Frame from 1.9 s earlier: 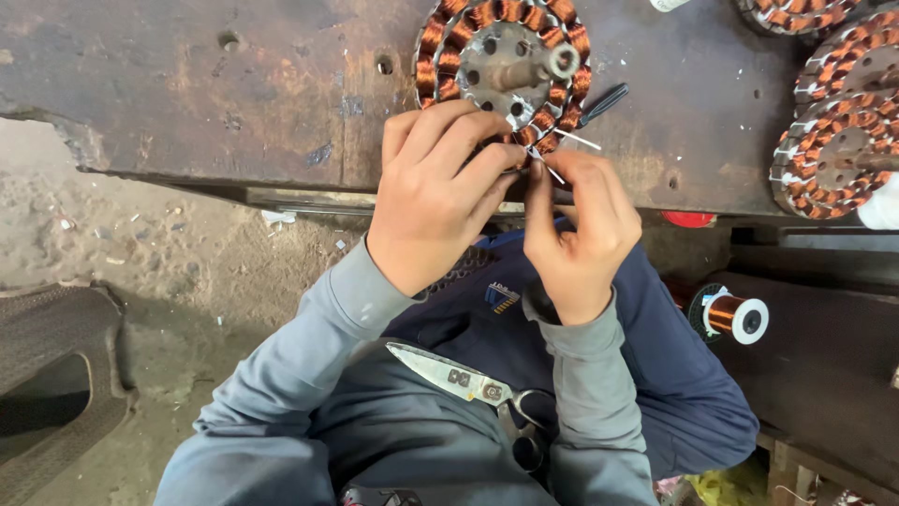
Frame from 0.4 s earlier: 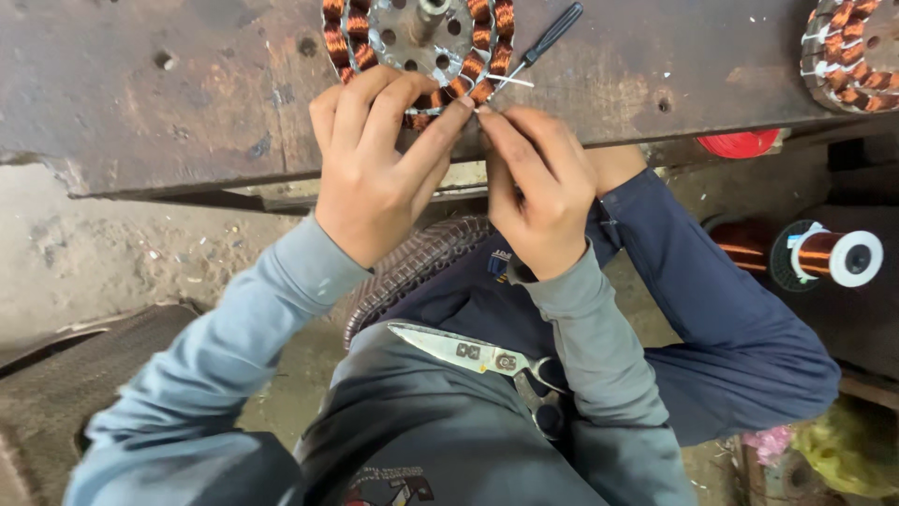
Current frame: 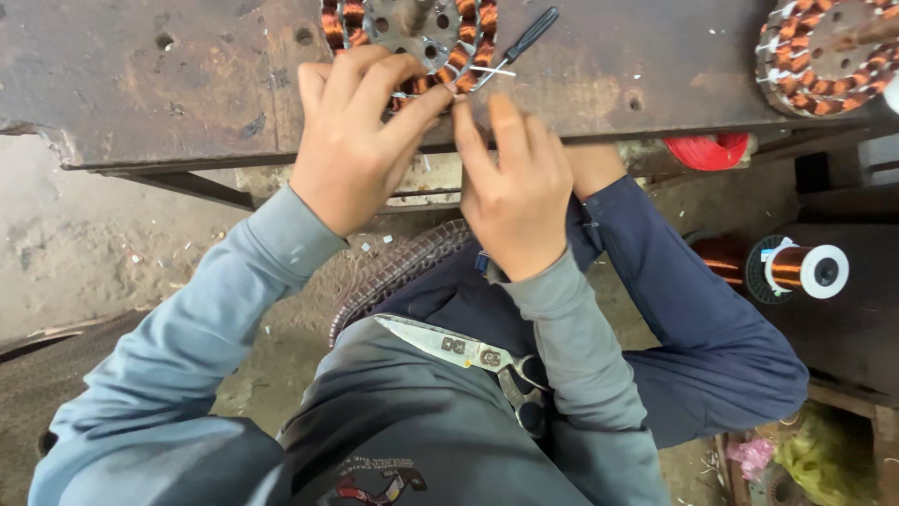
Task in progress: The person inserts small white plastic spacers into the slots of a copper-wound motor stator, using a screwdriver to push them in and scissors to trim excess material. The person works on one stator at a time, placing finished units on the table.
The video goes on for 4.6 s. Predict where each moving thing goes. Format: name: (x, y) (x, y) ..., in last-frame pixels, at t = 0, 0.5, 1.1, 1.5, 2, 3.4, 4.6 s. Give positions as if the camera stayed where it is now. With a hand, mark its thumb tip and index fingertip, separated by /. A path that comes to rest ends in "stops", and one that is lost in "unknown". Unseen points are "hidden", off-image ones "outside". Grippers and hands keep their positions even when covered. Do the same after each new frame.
copper-wound motor stator: (410, 25) outside outside outside outside (377, 2) (377, 2)
small white plastic spacer: hidden hidden hidden hidden hidden (500, 139) (461, 174)
left hand: (424, 123)/(438, 91) (412, 83)/(406, 53) (395, 67)/(398, 47) (406, 78)/(402, 59) (415, 73)/(413, 46) (441, 187)/(446, 162) (444, 169)/(447, 163)
right hand: (480, 156)/(462, 100) (469, 116)/(466, 68) (436, 77)/(427, 58) (444, 100)/(423, 83) (471, 102)/(442, 84) (501, 152)/(502, 122) (472, 190)/(465, 161)

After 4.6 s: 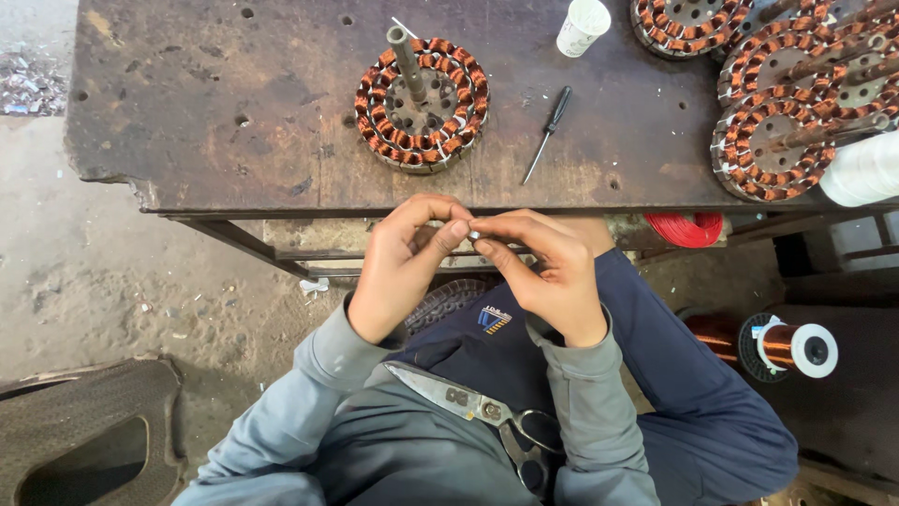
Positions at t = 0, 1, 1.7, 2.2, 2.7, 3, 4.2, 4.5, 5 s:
small white plastic spacer: (473, 233) (502, 207) (431, 156) (413, 170) (405, 172) (417, 171) hidden hidden hidden
left hand: (458, 229)/(461, 225) (453, 174)/(386, 90) (372, 169)/(335, 108) (386, 179)/(378, 172) (408, 189)/(400, 181) (379, 173)/(366, 176) (380, 173)/(391, 152) (380, 166)/(383, 150) (382, 179)/(374, 164)
right hand: (483, 247)/(477, 223) (510, 210)/(513, 200) (440, 163)/(444, 148) (429, 178)/(426, 161) (423, 185)/(408, 164) (429, 180)/(424, 164) (439, 185)/(410, 170) (434, 179)/(409, 164) (413, 170)/(402, 161)

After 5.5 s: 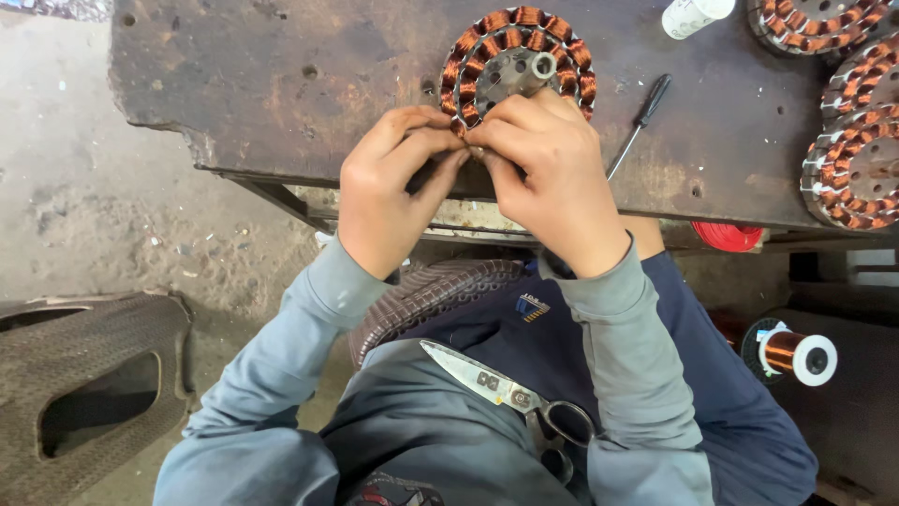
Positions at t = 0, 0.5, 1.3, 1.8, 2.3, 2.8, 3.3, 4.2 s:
left hand: (459, 153)/(452, 135) (461, 164)/(455, 143) (459, 131)/(456, 80) (458, 137)/(445, 96) (483, 134)/(455, 88) (489, 145)/(456, 101) (482, 140)/(455, 98) (482, 122)/(458, 117)
right hand: (488, 152)/(478, 139) (502, 170)/(498, 145) (496, 179)/(499, 153) (496, 182)/(500, 161) (503, 143)/(507, 123) (496, 141)/(503, 137) (498, 139)/(509, 132) (489, 133)/(500, 124)

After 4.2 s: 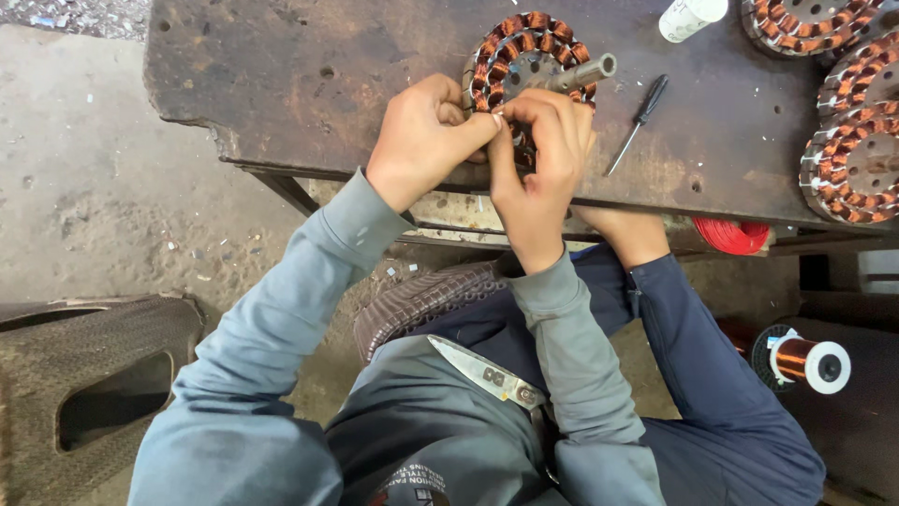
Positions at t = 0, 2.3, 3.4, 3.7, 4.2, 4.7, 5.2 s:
thin white plastic sleeve: hidden hidden (668, 128) (666, 133) (673, 200) (669, 212) (650, 211)
left hand: (491, 117)/(469, 114) (474, 116)/(461, 88) (505, 112)/(508, 85) (520, 144)/(525, 132) (618, 186)/(619, 166) (612, 217)/(618, 201) (607, 217)/(613, 200)

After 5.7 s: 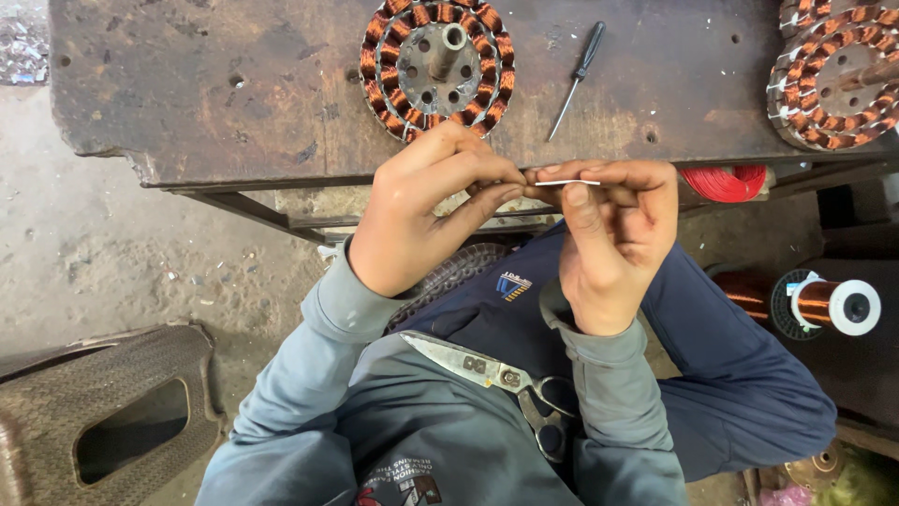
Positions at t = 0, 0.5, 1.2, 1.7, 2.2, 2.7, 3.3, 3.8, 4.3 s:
black-handled screwdriver: (576, 79) (576, 79) (576, 79) (576, 79) (576, 79) (576, 79) (576, 79) (564, 66) (635, 90)
thin white plastic sleeve: (567, 183) (554, 183) (536, 181) (519, 187) (494, 201) (434, 193) (416, 173) (496, 92) (496, 92)
left hand: (510, 193)/(511, 173) (507, 192)/(506, 173) (482, 183)/(482, 171) (474, 185)/(470, 171) (460, 197)/(459, 176) (427, 227)/(435, 197) (397, 190)/(400, 159) (469, 16)/outside (455, 28)/outside
right hand: (574, 187)/(598, 183) (557, 190)/(585, 186) (545, 190)/(563, 179) (528, 199)/(547, 187) (507, 209)/(522, 202) (448, 258)/(459, 253) (490, 212)/(492, 210) (562, 71)/(583, 75) (636, 98)/(651, 78)

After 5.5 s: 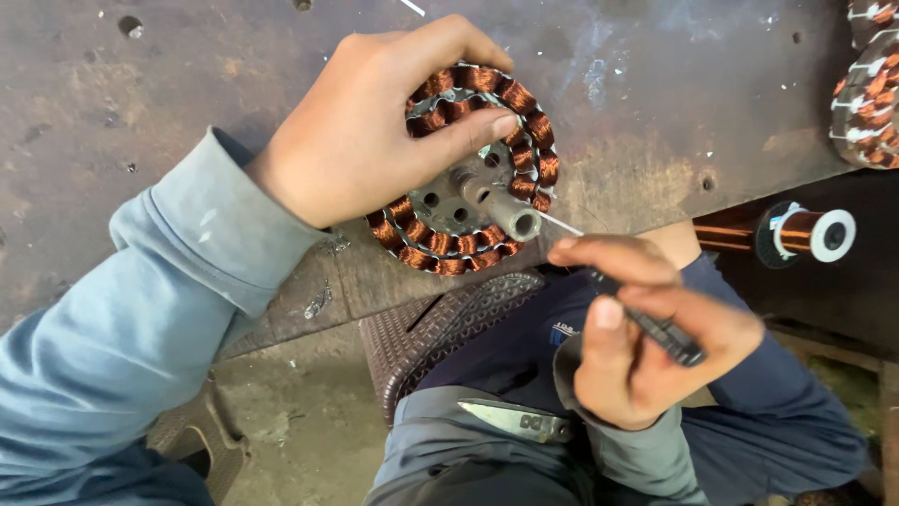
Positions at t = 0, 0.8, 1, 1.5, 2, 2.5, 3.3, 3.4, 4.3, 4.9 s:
copper-wound motor stator: (461, 169) (476, 162) (473, 162) (471, 162) (464, 170) (455, 164) (491, 175) (490, 174) (491, 195) (617, 229)
black-handled screwdriver: (618, 295) (580, 291) (573, 289) (567, 286) (543, 298) (781, 227) (705, 121) stops
left hand: (503, 132)/(494, 65) (512, 116)/(513, 59) (506, 115)/(507, 59) (509, 121)/(503, 59) (502, 136)/(506, 57) (492, 123)/(497, 51) (502, 124)/(525, 49) (488, 126)/(524, 52) (485, 135)/(518, 61) (489, 318)/(525, 337)
right hand: (600, 295)/(655, 296) (561, 301)/(594, 305) (553, 296)/(589, 299) (554, 295)/(582, 297) (535, 298)/(561, 300) (709, 219)/(715, 218) (548, 222)/(550, 208) (538, 224)/(550, 210) (517, 230)/(553, 164) (614, 409)/(637, 372)

